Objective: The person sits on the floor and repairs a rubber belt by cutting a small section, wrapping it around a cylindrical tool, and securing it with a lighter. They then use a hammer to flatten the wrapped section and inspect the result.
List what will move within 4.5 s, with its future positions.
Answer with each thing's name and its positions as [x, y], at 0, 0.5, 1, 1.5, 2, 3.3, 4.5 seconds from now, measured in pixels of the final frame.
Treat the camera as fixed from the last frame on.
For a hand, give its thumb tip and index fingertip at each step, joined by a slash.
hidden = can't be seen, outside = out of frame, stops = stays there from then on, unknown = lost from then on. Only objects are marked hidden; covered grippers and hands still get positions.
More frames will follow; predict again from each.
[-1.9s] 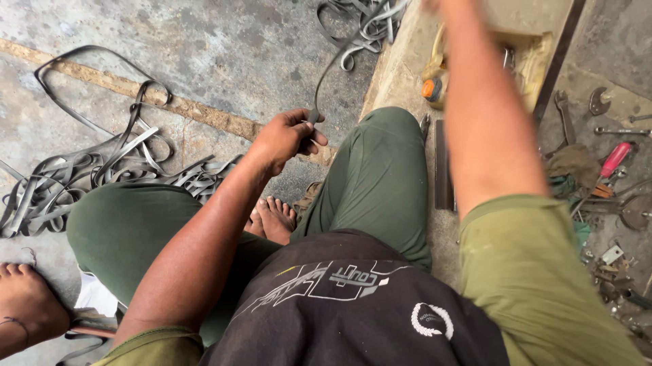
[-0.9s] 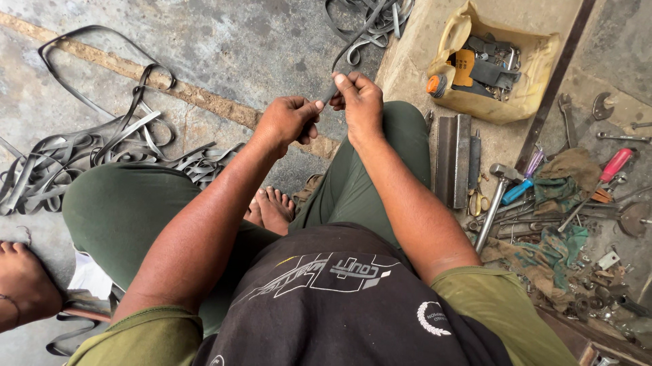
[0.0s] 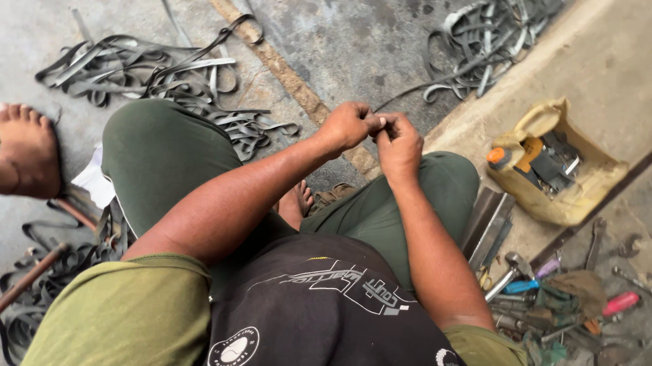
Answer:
long grey rubber strip: [407, 91] [406, 94] [408, 87] [414, 85] [426, 92] [431, 98] [405, 111]
long grey rubber strip: hidden hidden [206, 50] [236, 25] [324, 122] [325, 150] [220, 164]
left hand: [382, 120]/[370, 131] [293, 174]/[282, 174] [210, 46]/[216, 45] [241, 37]/[238, 30] [356, 107]/[359, 96] [345, 115]/[342, 116] [353, 143]/[355, 140]
right hand: [379, 123]/[380, 118] [390, 113]/[391, 120] [374, 118]/[373, 122] [370, 118]/[369, 122] [376, 112]/[377, 112] [392, 110]/[396, 100] [369, 140]/[368, 130]

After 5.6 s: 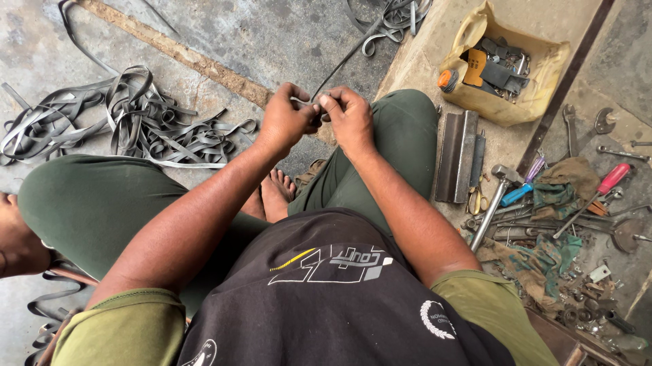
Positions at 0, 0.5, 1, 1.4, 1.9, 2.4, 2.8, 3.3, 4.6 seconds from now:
long grey rubber strip: [341, 64] [357, 57] [352, 57] [352, 61] [351, 62] [357, 57] stops
long grey rubber strip: [199, 166] [201, 165] [205, 164] [207, 164] [206, 163] [297, 144] [195, 163] stops
left hand: [315, 107]/[305, 102] [326, 95]/[338, 106] [331, 108]/[333, 118] [331, 109]/[335, 119] [329, 110]/[334, 118] [319, 93]/[336, 106] [329, 107]/[336, 116] stops
right hand: [324, 96]/[323, 97] [337, 91]/[334, 92] [332, 89]/[337, 97] [357, 75]/[340, 98] [354, 77]/[338, 100] [329, 95]/[333, 93] [334, 90]/[338, 101] [331, 88]/[338, 100] [346, 80]/[334, 96]

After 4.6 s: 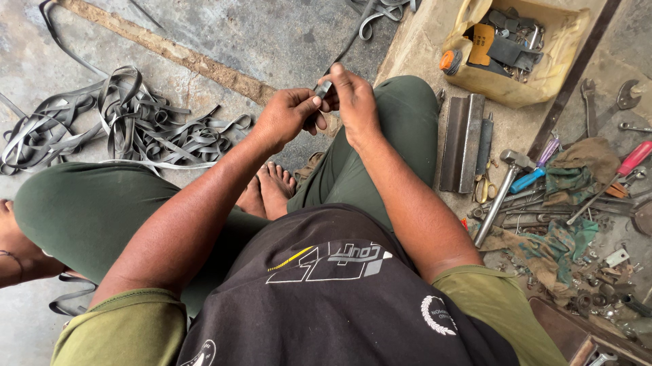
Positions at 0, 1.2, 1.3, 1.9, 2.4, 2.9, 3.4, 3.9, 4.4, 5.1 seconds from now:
long grey rubber strip: [347, 47] [350, 47] [350, 47] [334, 66] [384, 57] [397, 64] [374, 71] [369, 72] [365, 73] [373, 70]
long grey rubber strip: [188, 167] [192, 165] [192, 166] [264, 156] [225, 148] [283, 166] [256, 164] [251, 167] stops
grey sandpaper-wrapped wooden block: [485, 145] [485, 145] [485, 145] [485, 145] [485, 145] [485, 145] [477, 140] [464, 114] [496, 154] [490, 154]
left hand: [319, 98]/[325, 111] [318, 94]/[322, 109] [316, 94]/[320, 108] [293, 40]/[316, 34] [362, 112]/[367, 122] [387, 133]/[381, 142] [364, 123]/[366, 131] [360, 122]/[360, 119] [350, 122]/[352, 114] [351, 124]/[355, 122]
right hand: [335, 70]/[324, 88] [339, 70]/[321, 87] [339, 70]/[320, 86] [301, 126]/[305, 119] [364, 104]/[363, 104] [412, 115]/[407, 121] [472, 142]/[489, 140] [466, 121]/[498, 98] [474, 160]/[496, 138] [436, 164]/[470, 140]

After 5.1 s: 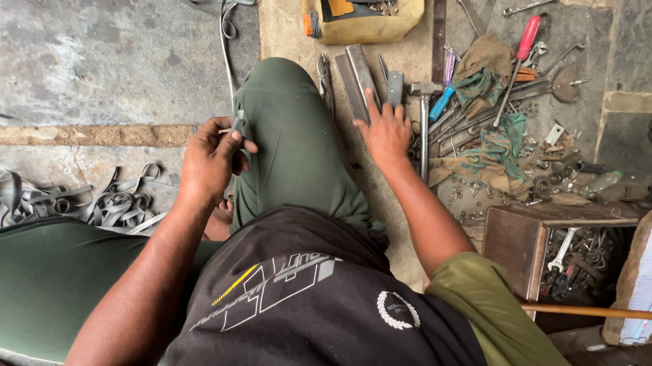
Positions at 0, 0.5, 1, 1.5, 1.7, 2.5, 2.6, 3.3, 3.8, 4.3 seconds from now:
grey sandpaper-wrapped wooden block: [395, 94] [395, 91] [383, 86] [381, 85] [384, 91] [380, 84] stops
right hand: [354, 125]/[371, 89] [353, 109]/[367, 73] [352, 109]/[368, 73] [349, 108]/[367, 65] [356, 130]/[371, 89] [355, 107]/[366, 76] [354, 108]/[368, 76] [357, 136]/[373, 98] [355, 127]/[370, 90] [353, 124]/[368, 86]

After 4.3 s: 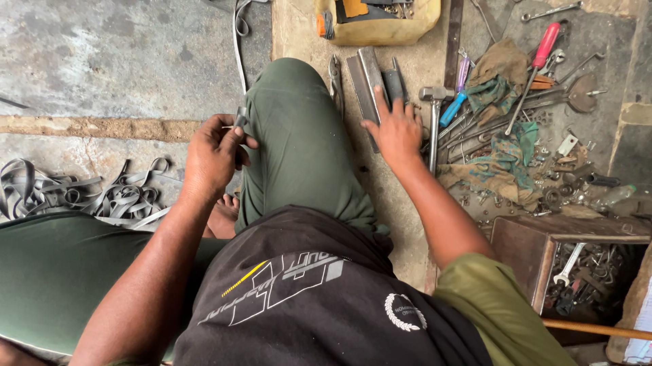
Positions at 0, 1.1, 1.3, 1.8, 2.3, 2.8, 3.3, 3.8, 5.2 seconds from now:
long grey rubber strip: [240, 69] [236, 70] [235, 69] [234, 71] [237, 66] [233, 69] [232, 69] [224, 71] [220, 89]
left hand: [239, 128]/[243, 126] [239, 128]/[242, 125] [242, 130]/[246, 128] [240, 129]/[243, 126] [240, 130]/[242, 127] [240, 128]/[244, 126] [240, 129]/[243, 125] [251, 128]/[256, 125] [249, 121]/[278, 139]
right hand: [362, 126]/[379, 88] [366, 122]/[379, 90] [362, 124]/[378, 88] [375, 136]/[382, 122] [375, 102]/[377, 97] [354, 98]/[356, 118] [340, 106]/[344, 111] [309, 99]/[309, 109] [261, 133]/[266, 130]

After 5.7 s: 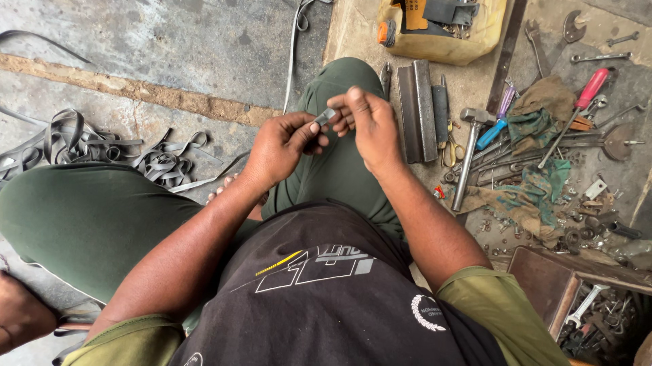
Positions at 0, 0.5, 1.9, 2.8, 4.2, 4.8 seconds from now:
long grey rubber strip: [290, 71] [293, 69] [302, 56] [305, 58] [294, 62] [296, 63]
grey sandpaper-wrapped wooden block: [440, 114] [440, 114] [441, 102] [336, 116] [341, 98] [360, 94]
left hand: [316, 125]/[324, 129] [315, 124]/[322, 132] [306, 128]/[308, 133] [305, 131]/[316, 102] [319, 132]/[325, 121] [311, 125]/[315, 116]
right hand: [349, 94]/[330, 107] [354, 92]/[333, 103] [431, 104]/[453, 102] [348, 89]/[325, 98] [340, 83]/[372, 39] [348, 94]/[387, 51]

